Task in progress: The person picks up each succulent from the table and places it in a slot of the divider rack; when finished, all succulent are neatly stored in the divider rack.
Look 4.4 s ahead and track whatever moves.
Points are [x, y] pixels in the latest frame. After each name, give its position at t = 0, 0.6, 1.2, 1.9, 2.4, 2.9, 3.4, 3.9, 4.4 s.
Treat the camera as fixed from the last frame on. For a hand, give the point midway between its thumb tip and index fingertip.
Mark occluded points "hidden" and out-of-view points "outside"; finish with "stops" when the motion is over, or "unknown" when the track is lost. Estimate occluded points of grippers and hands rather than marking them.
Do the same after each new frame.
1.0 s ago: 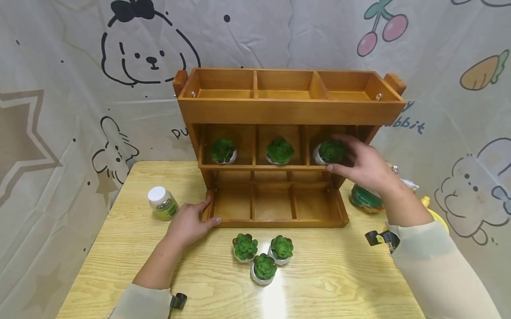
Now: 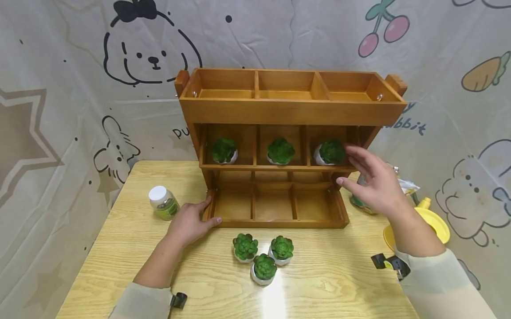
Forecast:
right hand: [340, 165] [335, 181] [319, 196] [299, 215] [288, 229] [281, 240] [278, 245] [276, 248] [276, 249]

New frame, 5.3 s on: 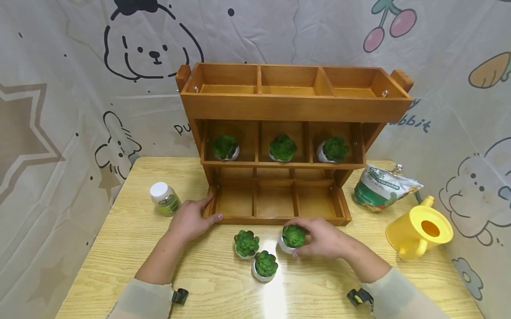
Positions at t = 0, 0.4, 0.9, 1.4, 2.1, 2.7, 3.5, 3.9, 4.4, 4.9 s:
green succulent in white pot: [293, 238] [299, 229] [305, 219] [311, 211] [317, 202] stops
right hand: [287, 238] [293, 229] [300, 219] [305, 211] [311, 201] [311, 198] [313, 196] [314, 194] [312, 193] [305, 196]

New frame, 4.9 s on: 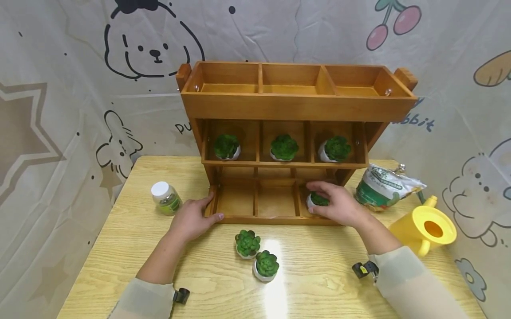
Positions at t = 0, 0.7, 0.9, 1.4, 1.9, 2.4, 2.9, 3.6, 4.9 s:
right hand: [306, 196] [296, 201] [294, 203] [287, 211] [280, 219] [272, 230] [269, 247] [266, 260] [263, 261]

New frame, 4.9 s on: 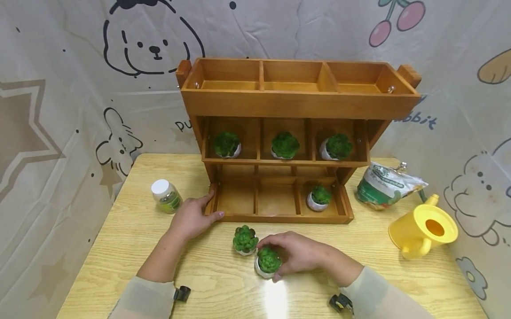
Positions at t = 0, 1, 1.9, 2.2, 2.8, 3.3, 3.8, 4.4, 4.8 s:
green succulent in white pot: [268, 261] [275, 240] [275, 217] [275, 212] [277, 202] stops
right hand: [264, 260] [273, 239] [274, 218] [274, 212] [275, 201] [276, 197] [274, 197] [276, 192] [275, 192]

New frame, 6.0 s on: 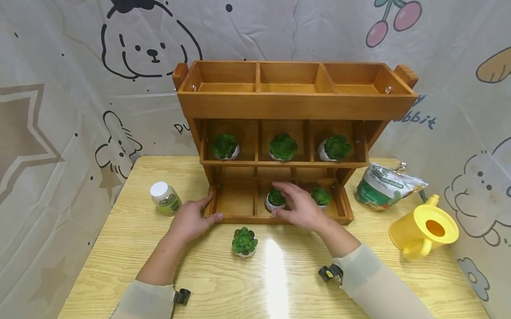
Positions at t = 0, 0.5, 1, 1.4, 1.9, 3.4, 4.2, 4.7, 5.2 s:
red-tipped succulent in white pot: [244, 242] [244, 242] [244, 242] [244, 242] [244, 242] [245, 242] [240, 223] [237, 211] [234, 203]
right hand: [272, 197] [265, 204] [257, 217] [253, 227] [245, 237] [242, 239] [239, 221] [236, 209] [234, 200]

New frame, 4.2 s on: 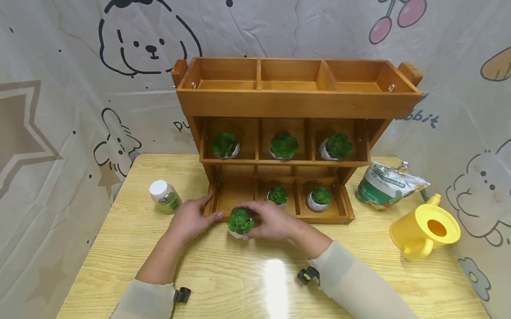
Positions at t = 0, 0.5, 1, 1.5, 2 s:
red-tipped succulent in white pot: [240, 222] [237, 210] [234, 202] [233, 198] [231, 199]
right hand: [239, 220] [236, 208] [234, 199] [232, 195] [230, 195]

